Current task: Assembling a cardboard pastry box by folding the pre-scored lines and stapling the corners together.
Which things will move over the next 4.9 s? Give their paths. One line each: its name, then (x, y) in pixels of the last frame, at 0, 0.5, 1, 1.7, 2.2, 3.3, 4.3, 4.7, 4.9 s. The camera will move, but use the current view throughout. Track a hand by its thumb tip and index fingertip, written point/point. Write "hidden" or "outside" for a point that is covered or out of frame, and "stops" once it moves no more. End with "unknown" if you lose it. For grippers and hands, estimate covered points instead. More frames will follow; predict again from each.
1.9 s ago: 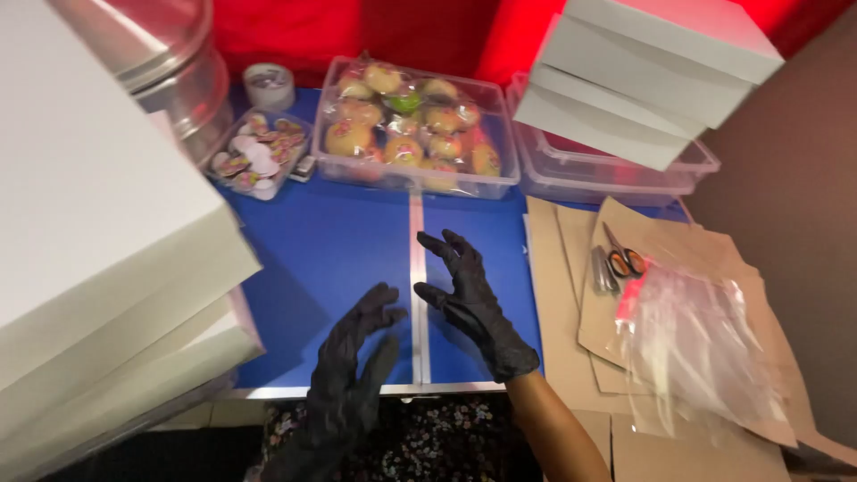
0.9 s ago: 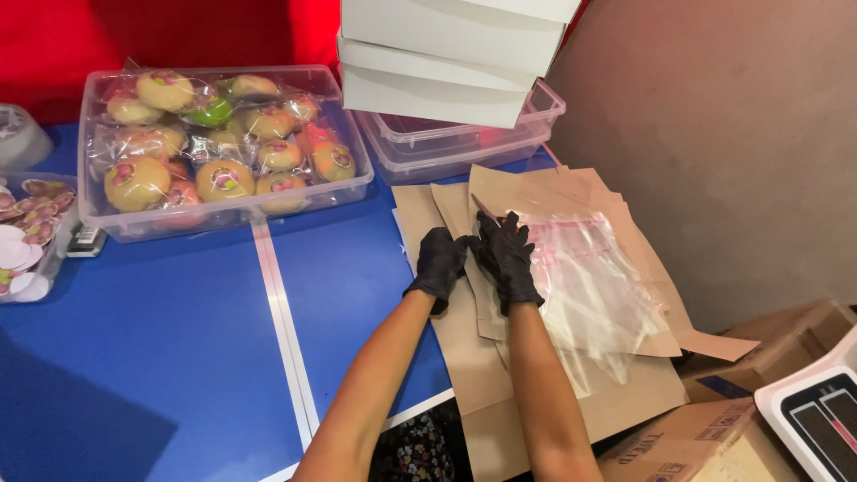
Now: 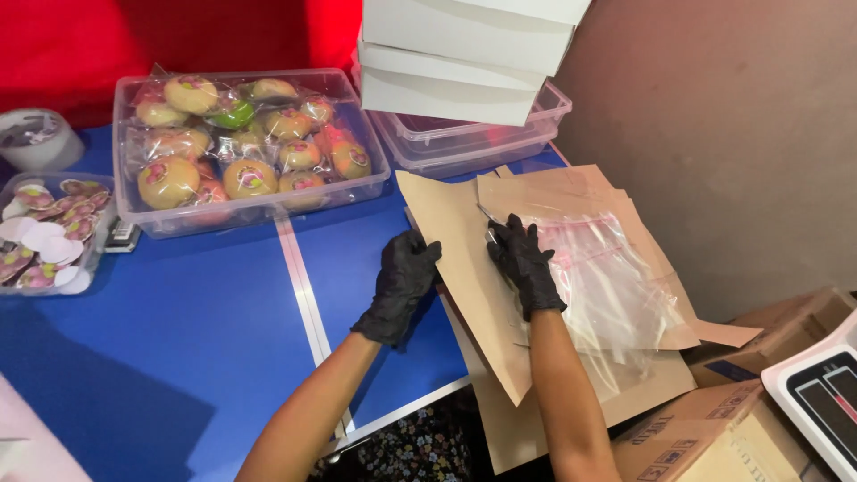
brown cardboard box blank: (475, 274) (395, 320) (364, 361) (371, 399) (364, 374) (371, 373) (358, 346) (367, 383) (364, 388)
left hand: (435, 243)/(425, 254) (308, 328)/(290, 342) (237, 352)/(219, 348) (253, 361)/(244, 359) (264, 267)/(259, 262) (263, 266)/(256, 268) (213, 269)/(192, 278) (250, 339)/(245, 351) (243, 305)/(236, 273)
right hand: (491, 245)/(488, 225) (493, 251)/(491, 228) (490, 238)/(499, 214) (388, 277)/(380, 254) (385, 259)/(379, 249) (277, 481)/(257, 404) (277, 368)/(256, 321) (296, 333)/(299, 278) (290, 366)/(277, 309)

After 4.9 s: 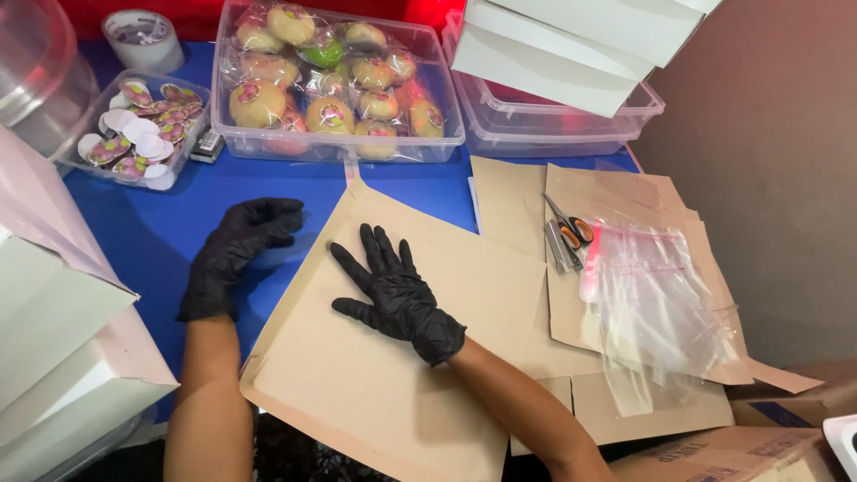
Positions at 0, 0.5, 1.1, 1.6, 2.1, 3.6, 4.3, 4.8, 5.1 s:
brown cardboard box blank: (399, 343) (400, 326) (435, 292) (410, 316) (415, 339) (416, 337) (398, 338) (391, 338) (389, 336)
left hand: (300, 238)/(298, 207) (337, 253)/(336, 198) (323, 250)/(319, 198) (303, 224)/(284, 213) (331, 231)/(315, 220) (325, 220)/(318, 226) (294, 222)/(289, 225) (285, 224)/(280, 224) (298, 223)/(289, 223)
right hand: (335, 305)/(332, 249) (445, 238)/(461, 200) (418, 257)/(421, 211) (419, 258)/(422, 210) (344, 206)/(344, 187) (318, 204)/(313, 200) (384, 228)/(397, 230) (434, 234)/(448, 236) (417, 230)/(420, 223)

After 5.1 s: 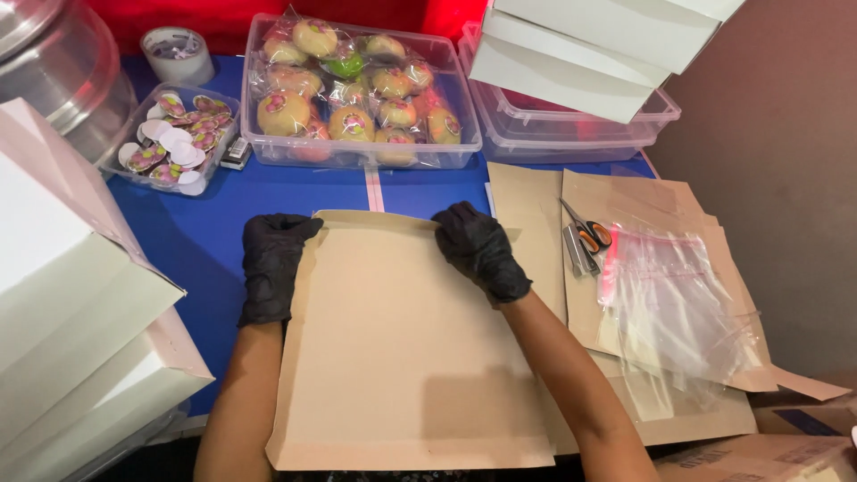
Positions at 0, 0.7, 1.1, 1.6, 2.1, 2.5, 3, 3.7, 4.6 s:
brown cardboard box blank: (408, 335) (422, 372) (430, 366) (363, 348) (377, 354) (369, 355) (371, 355) (363, 343) (366, 346)
small metal stapler: (580, 250) (580, 250) (580, 250) (580, 250) (580, 250) (580, 250) (575, 244) (500, 214) (465, 220)
left hand: (321, 224)/(312, 224) (375, 240)/(367, 232) (402, 223)/(396, 206) (435, 215)/(418, 225) (433, 227)/(426, 229) (431, 232)/(424, 229) (427, 230)/(428, 233) (437, 226)/(435, 235) (438, 227)/(430, 230)
right hand: (436, 231)/(440, 225) (370, 233)/(364, 232) (393, 212)/(393, 209) (430, 212)/(430, 211) (429, 208)/(439, 219) (429, 226)/(428, 220) (559, 242)/(576, 230) (496, 213)/(494, 197) (446, 229)/(455, 217)

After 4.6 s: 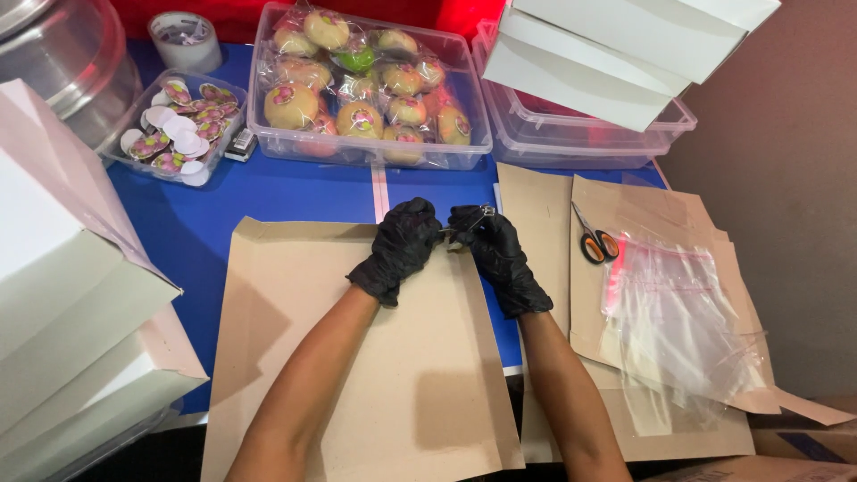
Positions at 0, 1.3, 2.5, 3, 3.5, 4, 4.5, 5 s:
brown cardboard box blank: (362, 348) (362, 348) (364, 352) (364, 352) (402, 318) (396, 343) (385, 352) (380, 360)
small metal stapler: (469, 225) (466, 230) (471, 228) (517, 206) (575, 218) (515, 213) (484, 223) (477, 233)
left hand: (441, 230)/(432, 233) (450, 244)/(435, 235) (459, 246)/(446, 239) (430, 220)/(441, 201) (346, 187)/(332, 179) (446, 215)/(442, 201) (454, 230)/(455, 221) (434, 225)/(440, 219)
right hand: (448, 233)/(459, 222) (452, 234)/(456, 230) (455, 237)/(456, 235) (510, 203)/(518, 187) (582, 230)/(572, 202) (483, 232)/(493, 226) (467, 229)/(478, 228) (464, 245)/(475, 241)

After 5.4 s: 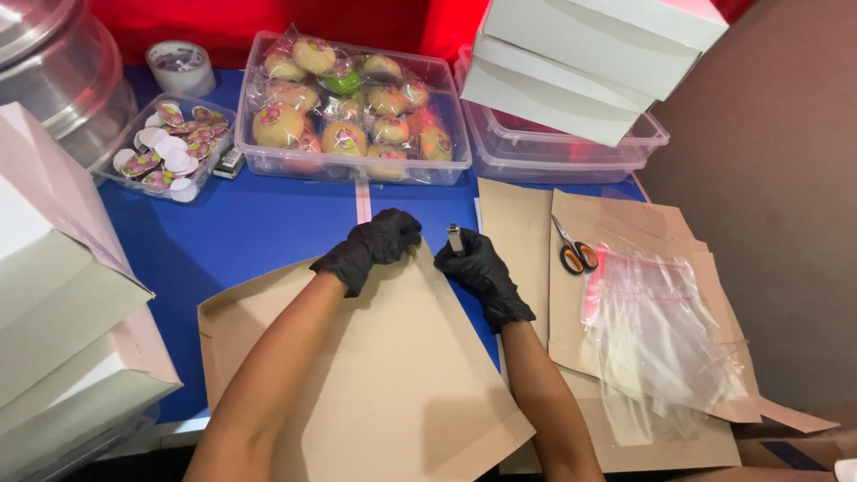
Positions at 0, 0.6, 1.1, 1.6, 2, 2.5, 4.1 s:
brown cardboard box blank: (364, 375) (370, 377) (410, 319) (442, 323) (426, 325) (404, 321) (436, 331)
small metal stapler: (455, 240) (408, 227) (420, 211) (352, 273) (432, 212) (415, 203) (359, 255)
left hand: (423, 241)/(420, 241) (396, 223)/(388, 213) (335, 205)/(328, 209) (339, 226)/(333, 226) (336, 223)/(330, 232) (307, 210)/(300, 215) (339, 229)/(346, 200)
right hand: (439, 266)/(444, 252) (400, 249)/(413, 232) (421, 232)/(431, 215) (358, 279)/(346, 247) (426, 230)/(438, 214) (414, 220)/(430, 204) (365, 266)/(363, 230)

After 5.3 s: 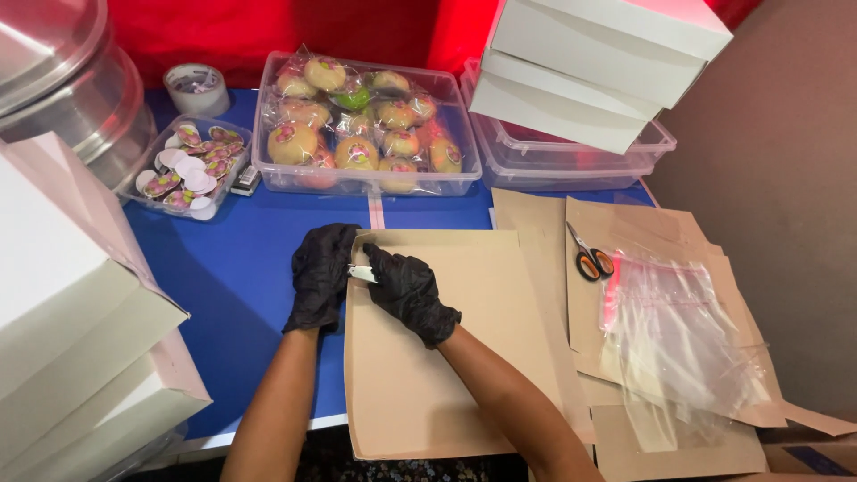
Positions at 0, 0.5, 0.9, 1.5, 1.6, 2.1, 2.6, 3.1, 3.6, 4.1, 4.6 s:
small metal stapler: (363, 273) (361, 274) (362, 275) (424, 264) (430, 255) (416, 239) (394, 249) (393, 237) (383, 231) (376, 232) (371, 233)
left hand: (358, 232)/(355, 231) (358, 232)/(359, 233) (357, 234)/(356, 232) (359, 234)/(357, 235) (359, 234)/(357, 235) (358, 232)/(353, 237) (357, 230)/(352, 235) (357, 233)/(355, 239) (358, 232)/(357, 232) (370, 263)/(364, 209) (367, 255)/(355, 222)
right hand: (372, 285)/(370, 251) (368, 286)/(371, 257) (370, 286)/(371, 255) (410, 259)/(409, 265) (418, 255)/(410, 266) (418, 234)/(407, 227) (368, 259)/(374, 239) (370, 246)/(373, 247) (367, 240)/(365, 241) (358, 247)/(364, 230) (353, 243)/(356, 240)

